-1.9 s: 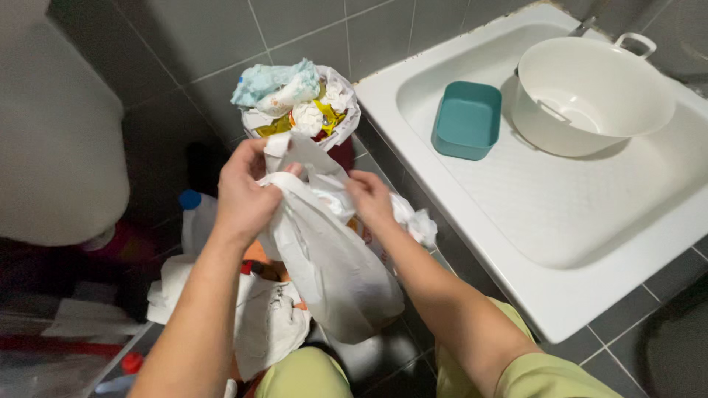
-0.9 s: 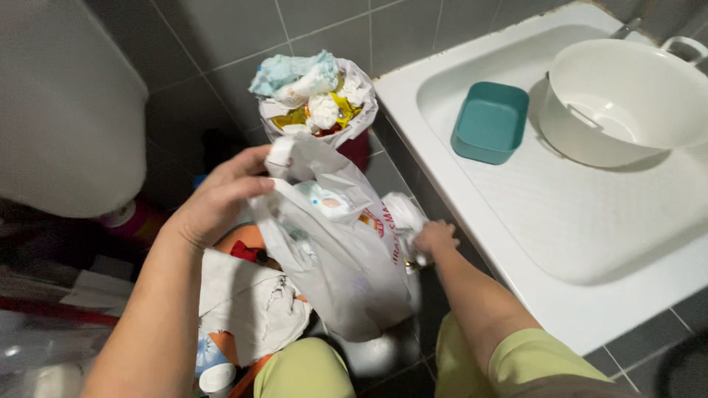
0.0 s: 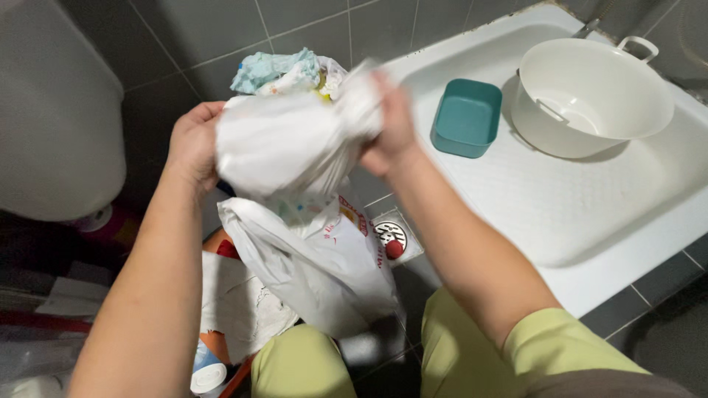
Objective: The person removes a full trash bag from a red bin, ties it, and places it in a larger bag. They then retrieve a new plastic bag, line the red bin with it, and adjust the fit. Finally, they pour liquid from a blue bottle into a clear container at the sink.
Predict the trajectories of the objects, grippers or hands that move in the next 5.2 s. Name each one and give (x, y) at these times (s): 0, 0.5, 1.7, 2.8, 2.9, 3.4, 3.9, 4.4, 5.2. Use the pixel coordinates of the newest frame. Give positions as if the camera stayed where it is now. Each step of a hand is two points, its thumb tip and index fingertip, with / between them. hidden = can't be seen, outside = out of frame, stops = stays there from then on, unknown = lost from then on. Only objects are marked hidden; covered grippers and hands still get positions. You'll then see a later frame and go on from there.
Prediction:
large white plastic bag with red print: (321, 260) (328, 257) (338, 234) (355, 239) stops
small knotted white bag: (293, 142) (302, 203) hidden hidden hidden hidden hidden hidden hidden
full white bin liner: (293, 77) (293, 77) (293, 77) (293, 77) (298, 84) (295, 97) (296, 97) (301, 79) (288, 38)
left hand: (235, 112)/(237, 111) (275, 153)/(274, 142) (266, 104)/(257, 92) (263, 133)/(263, 134) (254, 130)/(255, 132) (250, 137)/(252, 141) (244, 119)/(255, 123) (246, 80)/(248, 78) outside
right hand: (374, 76)/(346, 84) (320, 191)/(322, 179) (343, 307)/(333, 285) (336, 96)/(334, 84) (337, 84)/(340, 78) (363, 88)/(370, 93) (360, 93)/(354, 92) (358, 72)/(360, 69) (279, 32)/(287, 0)

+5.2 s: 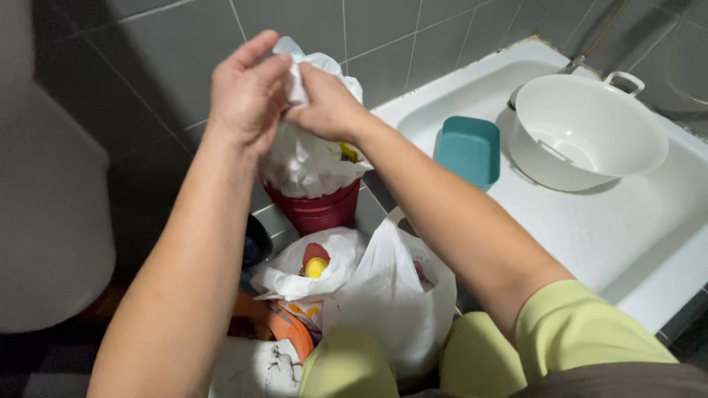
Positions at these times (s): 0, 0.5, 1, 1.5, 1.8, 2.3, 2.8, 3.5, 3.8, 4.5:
large white plastic bag with red print: (371, 293) (376, 300) (366, 316) (362, 308) (362, 306) (393, 321) outside outside outside outside
full white bin liner: (313, 149) (305, 80) outside outside outside hidden hidden hidden hidden hidden
left hand: (285, 59)/(276, 35) (311, 291)/(312, 229) (336, 260)/(331, 231) (404, 260)/(391, 257) (371, 262)/(358, 276) (454, 229)/(433, 246) unknown
right hand: (286, 110)/(293, 77) (327, 30)/(323, 28) outside outside outside outside unknown

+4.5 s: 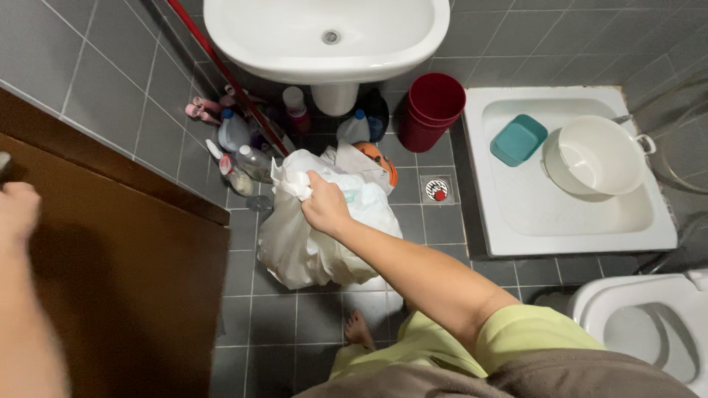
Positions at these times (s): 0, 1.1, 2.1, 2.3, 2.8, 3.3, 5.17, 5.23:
large white plastic bag with red print: (297, 243) (408, 217) (447, 202) (432, 199) (390, 200) (388, 215) hidden hidden
full white bin liner: (363, 221) (449, 158) (472, 121) (440, 109) (349, 127) (332, 145) hidden hidden
brown wooden door with metal handle: (116, 282) (217, 259) (286, 282) (286, 282) (286, 282) (223, 323) hidden hidden
left hand: (33, 184)/(25, 187) (119, 220)/(90, 219) (406, 148)/(396, 130) (371, 140)/(362, 126) (309, 194)/(292, 191) (305, 207)/(292, 202) unknown
right hand: (310, 192)/(306, 181) (392, 161)/(386, 158) (412, 137)/(399, 126) (381, 133)/(370, 126) (316, 202)/(274, 186) (313, 220)/(241, 260) (417, 190)/(416, 174) (420, 193)/(419, 176)

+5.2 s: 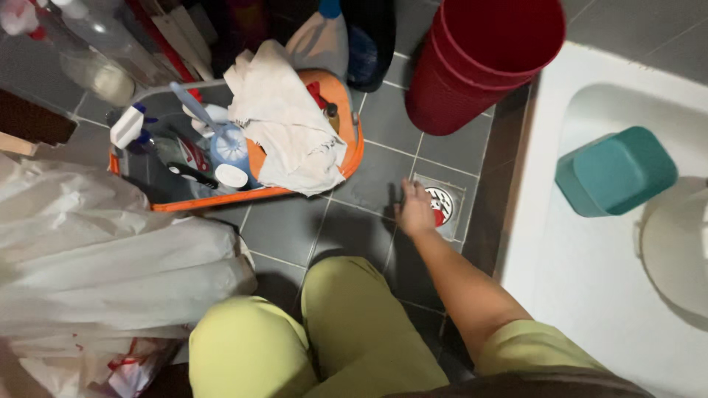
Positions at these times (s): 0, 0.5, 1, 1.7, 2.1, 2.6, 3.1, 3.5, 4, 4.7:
large white plastic bag with red print: hidden hidden hidden (103, 313) (56, 339) (14, 365) outside outside outside outside
full white bin liner: hidden hidden hidden (9, 187) outside outside outside outside outside hidden
small round red lid: (437, 218) hidden hidden outside outside hidden hidden hidden hidden hidden
right hand: (398, 208)/(406, 178) (426, 222)/(424, 216) (411, 215)/(423, 212) (13, 146)/(19, 140) outside (46, 307)/(17, 252) outside outside outside outside

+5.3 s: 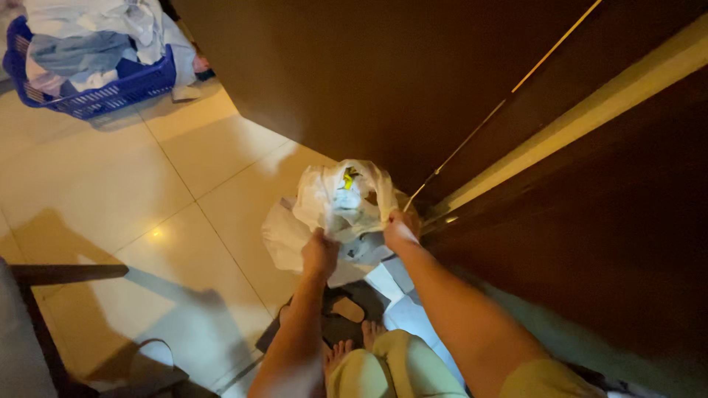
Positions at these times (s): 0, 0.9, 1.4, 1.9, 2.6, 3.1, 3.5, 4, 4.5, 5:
large white plastic bag with red print: (310, 243) (319, 243) (317, 248) (313, 259) (304, 258) (327, 257) (330, 263) (337, 256) (332, 270) (333, 267)
full white bin liner: (345, 199) (358, 197) (347, 200) (350, 209) (334, 241) (341, 230) (338, 247) hidden hidden hidden
left hand: (336, 244)/(326, 239) (355, 253)/(356, 237) (331, 267)/(329, 244) (278, 235)/(275, 229) (287, 235)/(283, 213) (301, 234)/(289, 206) (303, 248)/(288, 242) (343, 238)/(339, 217) (357, 248)/(357, 225) (346, 237)/(349, 224)
right hand: (390, 225)/(389, 220) (355, 228)/(386, 202) (364, 206)/(371, 201) (383, 156)/(378, 153) (360, 200)/(344, 197) (296, 238)/(300, 218) (361, 218)/(382, 204) (335, 254)/(327, 245) (340, 250)/(338, 244) (349, 220)/(348, 219)

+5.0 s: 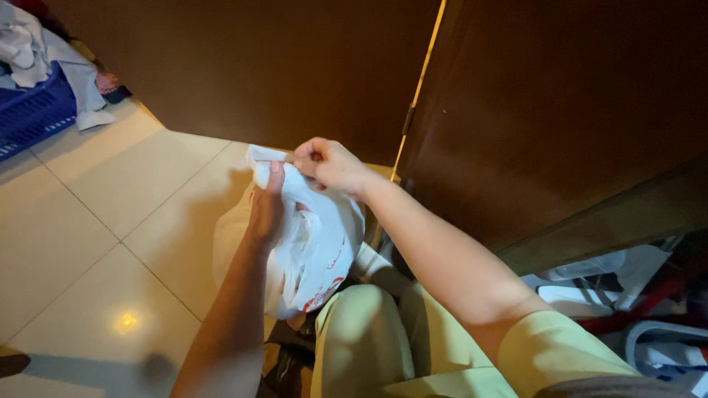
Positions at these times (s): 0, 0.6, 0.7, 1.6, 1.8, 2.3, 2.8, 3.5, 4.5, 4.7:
large white plastic bag with red print: (293, 243) (287, 245) (289, 245) (287, 243) (286, 242) (291, 241) (284, 239) (279, 239) stops
left hand: (298, 187)/(301, 168) (298, 184)/(303, 173) (297, 180)/(305, 173) (283, 205)/(281, 199) (291, 203)/(274, 193) (282, 202)/(276, 198) (282, 213)/(271, 222) (282, 198)/(298, 216) (290, 209)/(282, 204) (297, 209)/(290, 200)
right hand: (299, 164)/(299, 165) (298, 168)/(301, 179) (298, 164)/(304, 179) (293, 190)/(288, 199) (285, 182)/(288, 195) (304, 196)/(302, 190) (285, 190)/(286, 184) (302, 167)/(301, 175) (295, 185)/(297, 172) (283, 195)/(285, 187)

